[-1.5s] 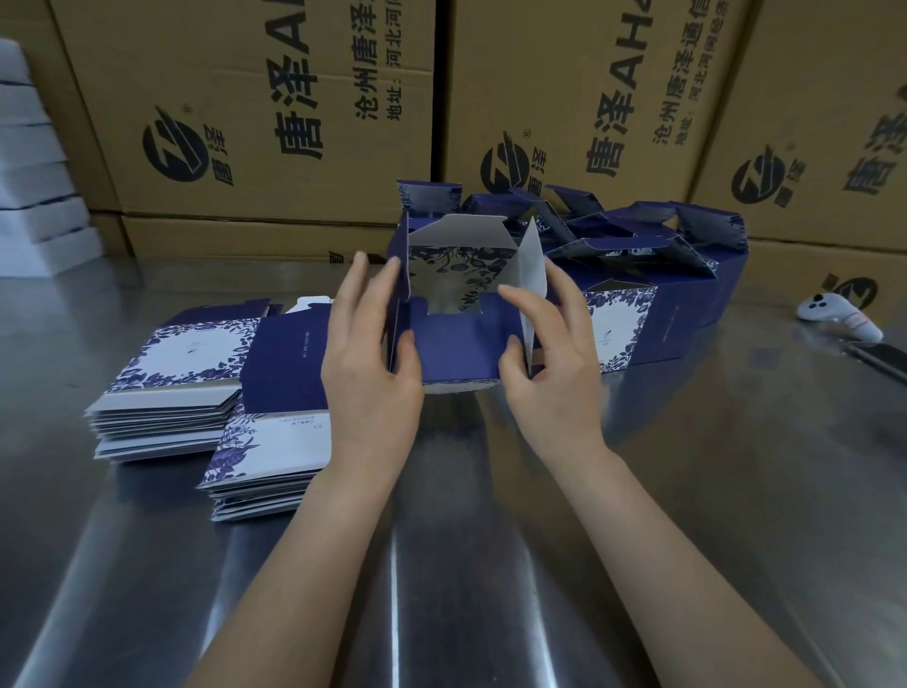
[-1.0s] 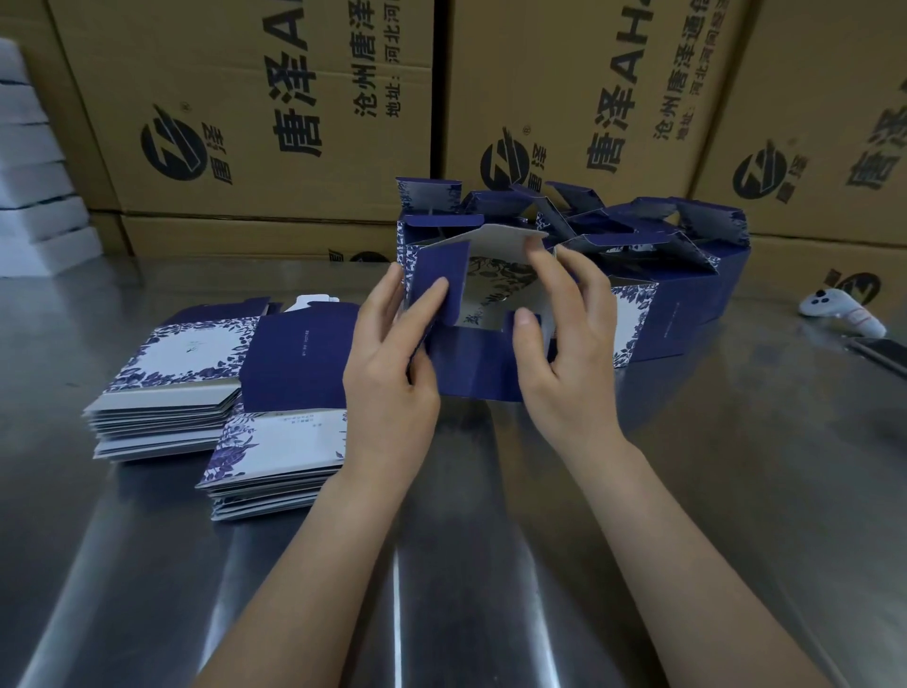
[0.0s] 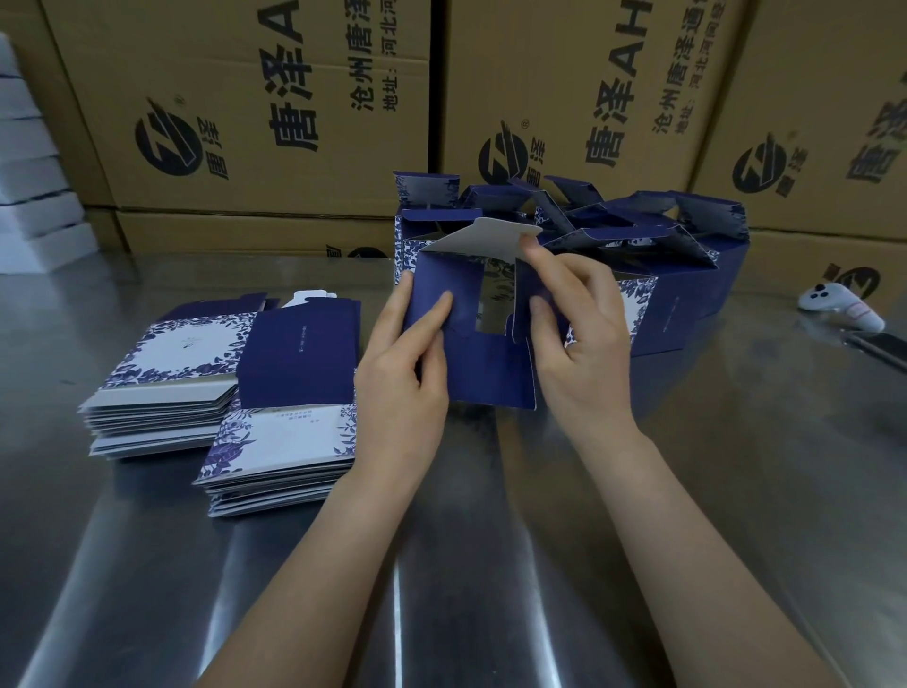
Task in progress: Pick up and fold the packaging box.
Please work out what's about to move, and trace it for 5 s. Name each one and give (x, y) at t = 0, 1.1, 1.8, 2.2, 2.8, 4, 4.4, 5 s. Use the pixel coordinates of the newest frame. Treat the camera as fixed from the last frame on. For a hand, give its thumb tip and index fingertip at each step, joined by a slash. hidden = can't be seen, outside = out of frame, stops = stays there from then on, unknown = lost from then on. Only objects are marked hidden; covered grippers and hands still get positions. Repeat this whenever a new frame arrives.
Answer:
navy floral packaging box: (476, 323) (463, 334) stops
left hand: (428, 333)/(441, 290) (418, 315)/(393, 279) (393, 310)/(388, 289) (389, 313)/(383, 289) (392, 318)/(378, 279) (406, 333)/(414, 257) (404, 332)/(427, 280) (438, 335)/(424, 282)
right hand: (546, 300)/(537, 242) (508, 310)/(535, 257) (519, 302)/(528, 271) (518, 306)/(527, 274) (522, 311)/(533, 265) (525, 325)/(514, 267) (524, 324)/(510, 276) (489, 334)/(508, 277)

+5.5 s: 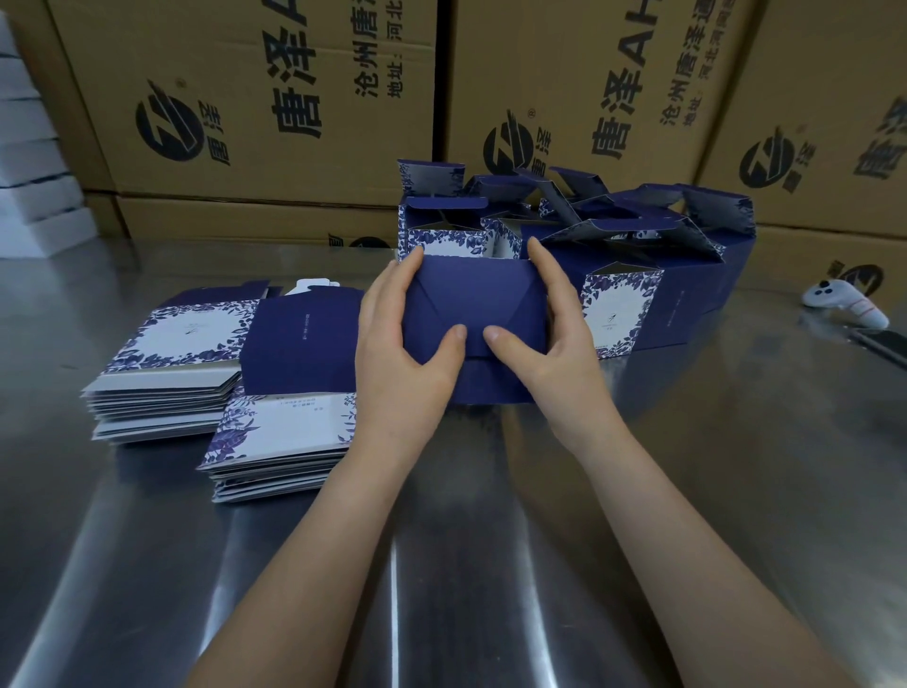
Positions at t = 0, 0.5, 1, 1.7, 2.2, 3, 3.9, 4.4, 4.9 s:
navy floral packaging box: (475, 326) (471, 333) (471, 337) (470, 338) (471, 337) (478, 325) (488, 305) (476, 275) (473, 289)
left hand: (456, 328)/(417, 250) (460, 335)/(405, 254) (459, 332)/(404, 260) (457, 333)/(403, 261) (450, 329)/(404, 252) (431, 316)/(416, 257) (472, 325)/(482, 265) (357, 281)/(342, 274) (397, 307)/(431, 299)
right hand: (488, 327)/(527, 244) (482, 337)/(517, 263) (481, 331)/(519, 268) (483, 331)/(520, 270) (495, 319)/(518, 263) (498, 320)/(522, 265) (483, 314)/(545, 281) (569, 275)/(546, 272) (587, 283)/(530, 275)

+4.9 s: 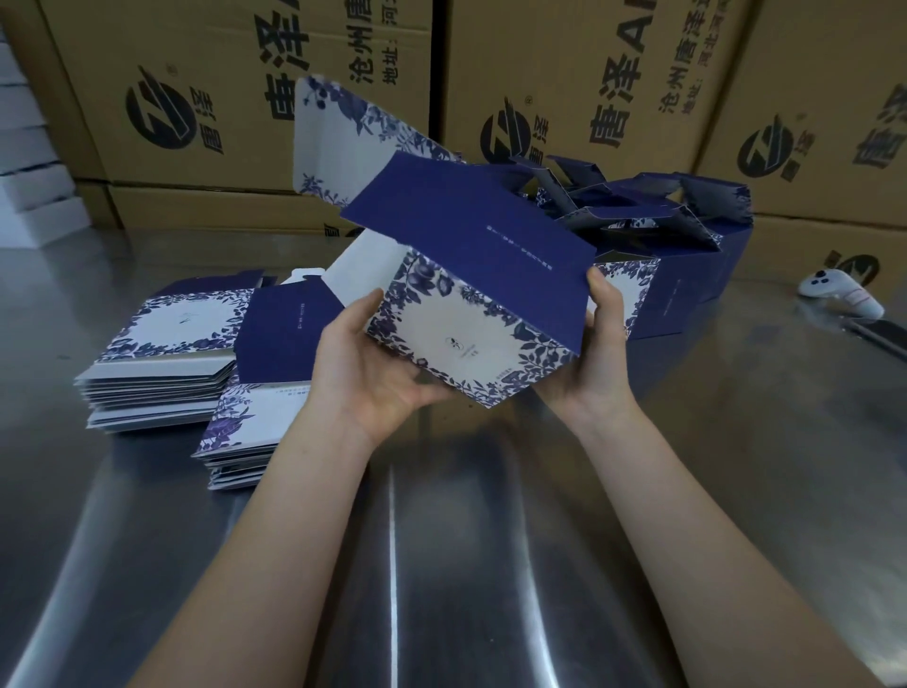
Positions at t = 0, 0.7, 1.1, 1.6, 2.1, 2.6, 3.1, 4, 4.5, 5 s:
navy floral packaging box: (468, 277) (406, 262) (436, 270) (450, 281) (449, 286) (458, 286) (457, 292) (457, 292) (456, 295) (444, 296)
left hand: (391, 295)/(426, 287) (339, 285)/(362, 286) (364, 306)/(370, 295) (397, 340)/(366, 285) (403, 346)/(383, 297) (398, 362)/(390, 303) (402, 362)/(387, 303) (402, 362)/(382, 300) (400, 363)/(391, 306) (391, 364)/(394, 313)
right hand: (582, 270)/(525, 263) (550, 315)/(523, 305) (473, 334)/(441, 302) (497, 330)/(485, 270) (409, 326)/(412, 335) (402, 337)/(415, 349) (395, 333)/(403, 353) (390, 349)/(400, 365) (387, 338)/(394, 338) (395, 343)/(398, 350)

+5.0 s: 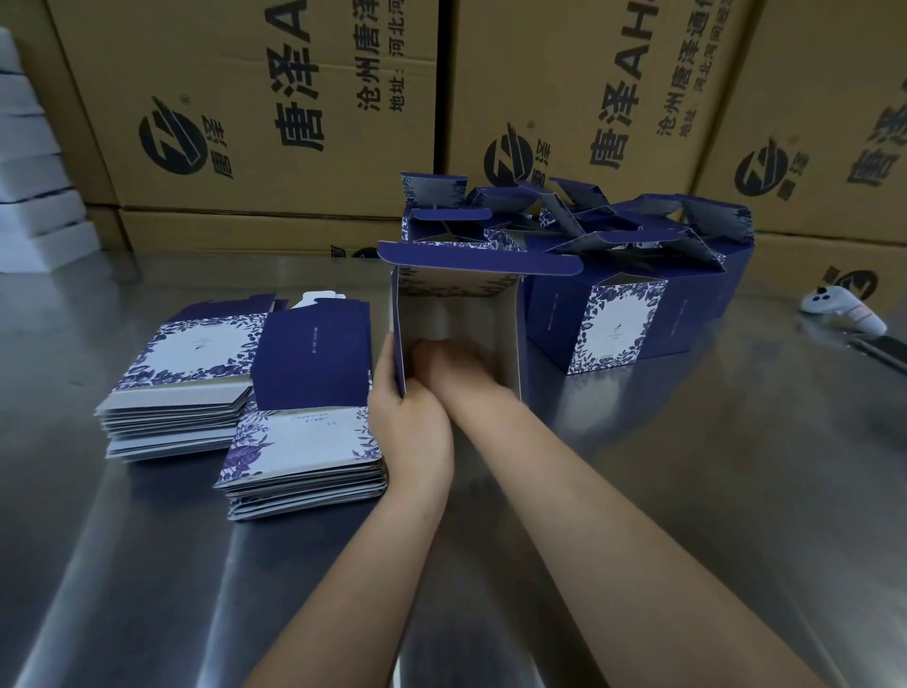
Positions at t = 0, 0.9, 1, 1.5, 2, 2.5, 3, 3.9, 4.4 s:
navy floral packaging box: (458, 321) (459, 321) (459, 321) (458, 319) (463, 291) (481, 333) (486, 343) (487, 349) (489, 360)
left hand: (408, 389)/(410, 338) (409, 386)/(412, 339) (410, 386)/(410, 335) (410, 387)/(397, 328) (428, 338)/(396, 316) (417, 354)/(389, 291) (458, 337)/(426, 278) (443, 357)/(459, 309) (422, 323)/(442, 304)
right hand: (409, 367)/(411, 373) (394, 353)/(397, 349) (397, 359)/(398, 359) (409, 367)/(421, 382) (454, 342)/(412, 317) (560, 295)/(578, 251) (521, 300)/(543, 261) (521, 322)/(536, 260) (521, 327)/(529, 266)

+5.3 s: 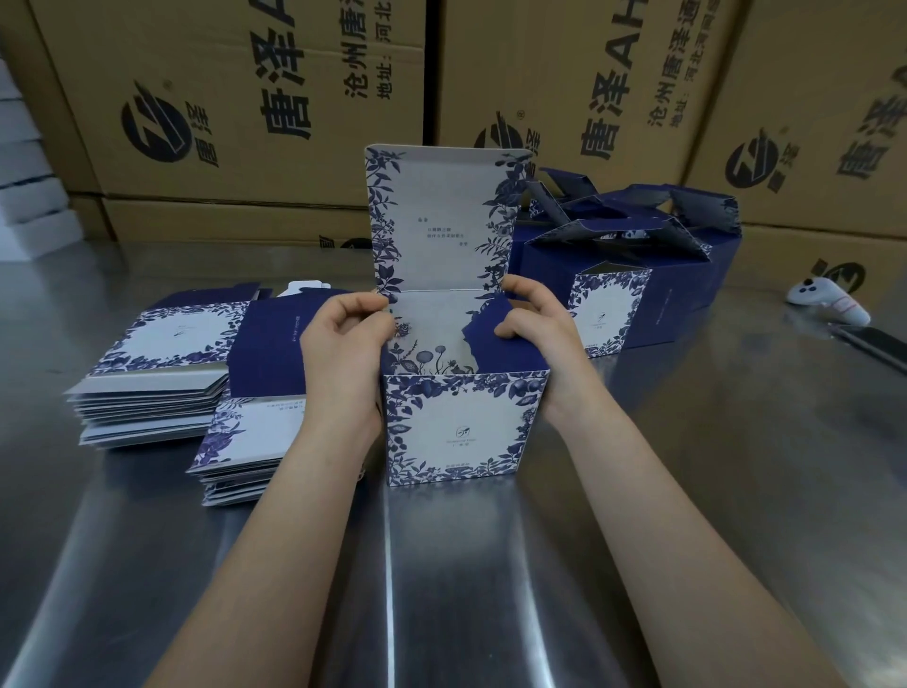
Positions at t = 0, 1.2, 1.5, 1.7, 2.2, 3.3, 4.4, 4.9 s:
navy floral packaging box: (458, 376) (463, 378) (462, 381) (463, 381) (463, 382) (459, 385) (459, 371) (454, 353)
left hand: (387, 329)/(389, 302) (420, 325)/(410, 300) (408, 345)/(406, 309) (423, 333)/(405, 306) (421, 327)/(405, 294) (388, 304)/(407, 293) (414, 300)/(413, 288) (438, 317)/(395, 261)
right hand: (495, 327)/(495, 281) (495, 319)/(496, 286) (495, 331)/(493, 287) (492, 320)/(495, 286) (498, 325)/(498, 272) (514, 303)/(496, 288) (521, 299)/(510, 292) (486, 317)/(503, 275)

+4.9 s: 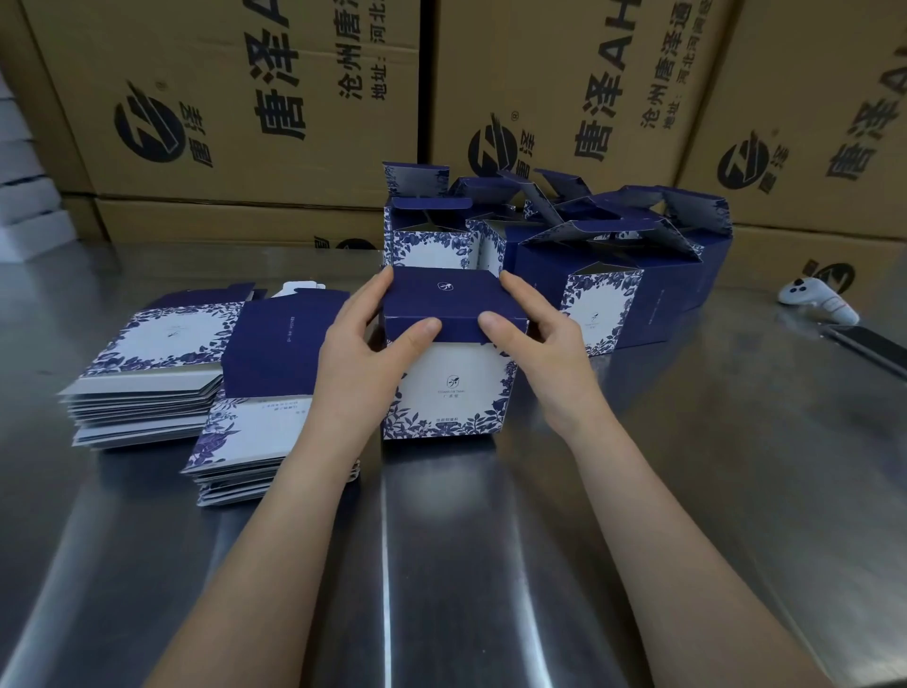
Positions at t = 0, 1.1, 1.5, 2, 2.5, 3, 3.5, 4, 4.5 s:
left hand: (431, 317)/(389, 262) (429, 308)/(420, 288) (429, 312)/(420, 291) (429, 318)/(421, 295) (432, 320)/(432, 296) (430, 319)/(433, 299) (421, 315)/(431, 298) (422, 319)/(433, 300) (422, 322)/(437, 304)
right hand: (479, 318)/(496, 276) (490, 304)/(488, 289) (486, 309)/(485, 293) (482, 314)/(481, 300) (482, 314)/(480, 302) (483, 315)/(479, 304) (482, 317)/(476, 305) (480, 323)/(475, 309) (483, 328)/(473, 312)

